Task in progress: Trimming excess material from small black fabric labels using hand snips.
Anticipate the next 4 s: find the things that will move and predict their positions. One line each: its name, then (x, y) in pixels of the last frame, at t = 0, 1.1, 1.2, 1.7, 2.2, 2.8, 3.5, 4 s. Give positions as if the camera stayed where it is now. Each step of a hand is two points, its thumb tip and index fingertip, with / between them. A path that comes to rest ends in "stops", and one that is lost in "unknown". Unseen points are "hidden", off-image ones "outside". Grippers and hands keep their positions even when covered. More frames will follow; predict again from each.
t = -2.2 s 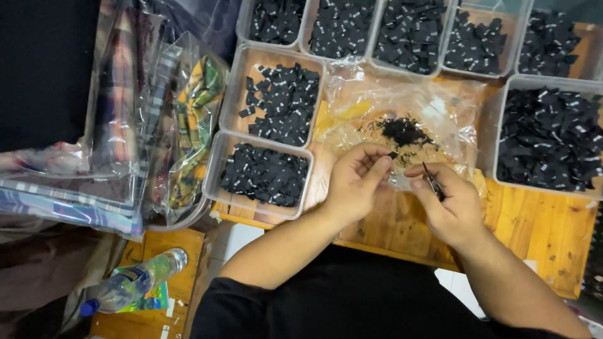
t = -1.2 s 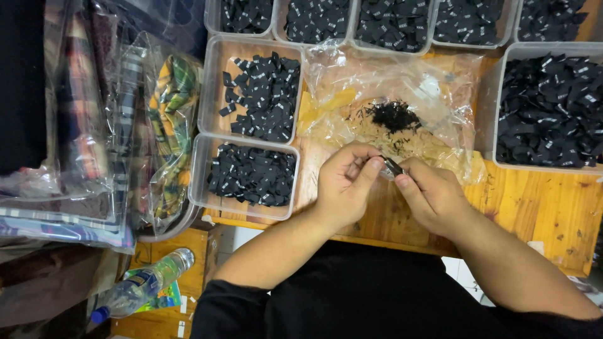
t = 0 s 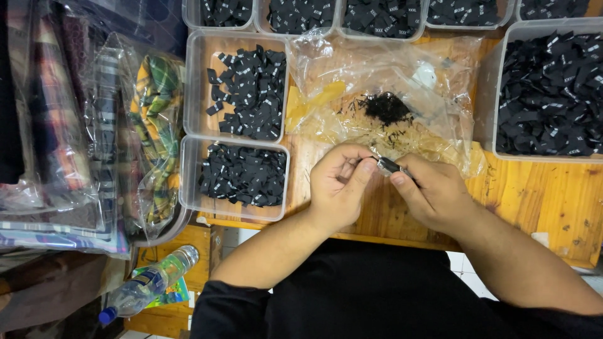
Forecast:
black thread snips: (396, 169) (393, 166) (396, 164) (395, 168) (397, 168) (397, 168) (401, 162) (406, 163)
left hand: (370, 160)/(374, 155) (372, 160)/(374, 156) (372, 160)/(374, 156) (375, 159)/(375, 159) (378, 161)/(378, 162) (378, 160)/(380, 161) (375, 156)/(378, 152) (364, 152)/(375, 143)
right hand: (397, 172)/(393, 181) (392, 168)/(392, 181) (400, 162)/(396, 178) (398, 171)/(394, 181) (396, 170)/(395, 178) (396, 172)/(395, 180) (401, 162)/(397, 173) (405, 163)/(398, 170)

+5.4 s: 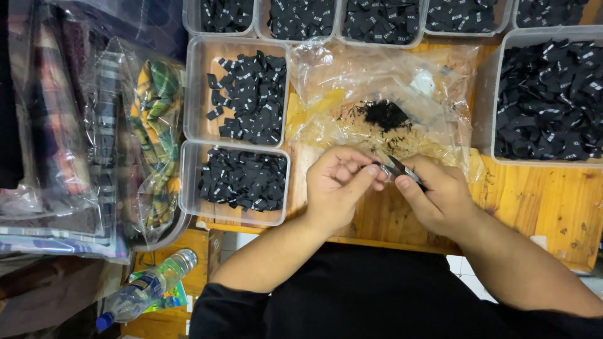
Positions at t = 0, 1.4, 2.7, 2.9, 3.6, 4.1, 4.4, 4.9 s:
left hand: (374, 166)/(369, 160) (376, 170)/(366, 158) (369, 164)/(359, 150) (369, 164)/(358, 150) (374, 168)/(364, 153) (379, 173)/(367, 157) stops

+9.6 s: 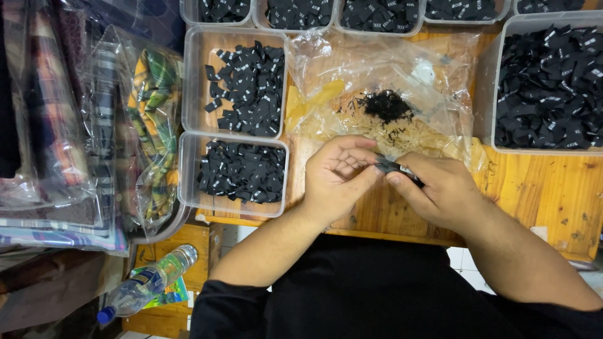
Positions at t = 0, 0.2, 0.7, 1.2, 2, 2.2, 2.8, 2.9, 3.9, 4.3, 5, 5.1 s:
black thread snips: (399, 169) (400, 169) (399, 169) (399, 169) (407, 166) (411, 163) (423, 160) (423, 161) (421, 165) (405, 170) (400, 168) (400, 168)
left hand: (381, 168)/(374, 140) (380, 167)/(373, 140) (379, 167)/(374, 140) (379, 166)/(375, 142) (374, 156)/(376, 146) (374, 156)/(375, 147) (374, 159)/(373, 143) (374, 160)/(372, 149) (387, 168)/(389, 160) (375, 160)/(377, 151) stops
right hand: (391, 169)/(393, 176) (392, 168)/(395, 177) (391, 170)/(394, 177) (390, 168)/(393, 177) (398, 163)/(397, 166) (404, 163)/(401, 166) (401, 162)/(404, 161) (401, 163)/(405, 162) (398, 164)/(398, 160) (388, 174)/(384, 167) (392, 170)/(390, 171) (392, 169)/(390, 172)

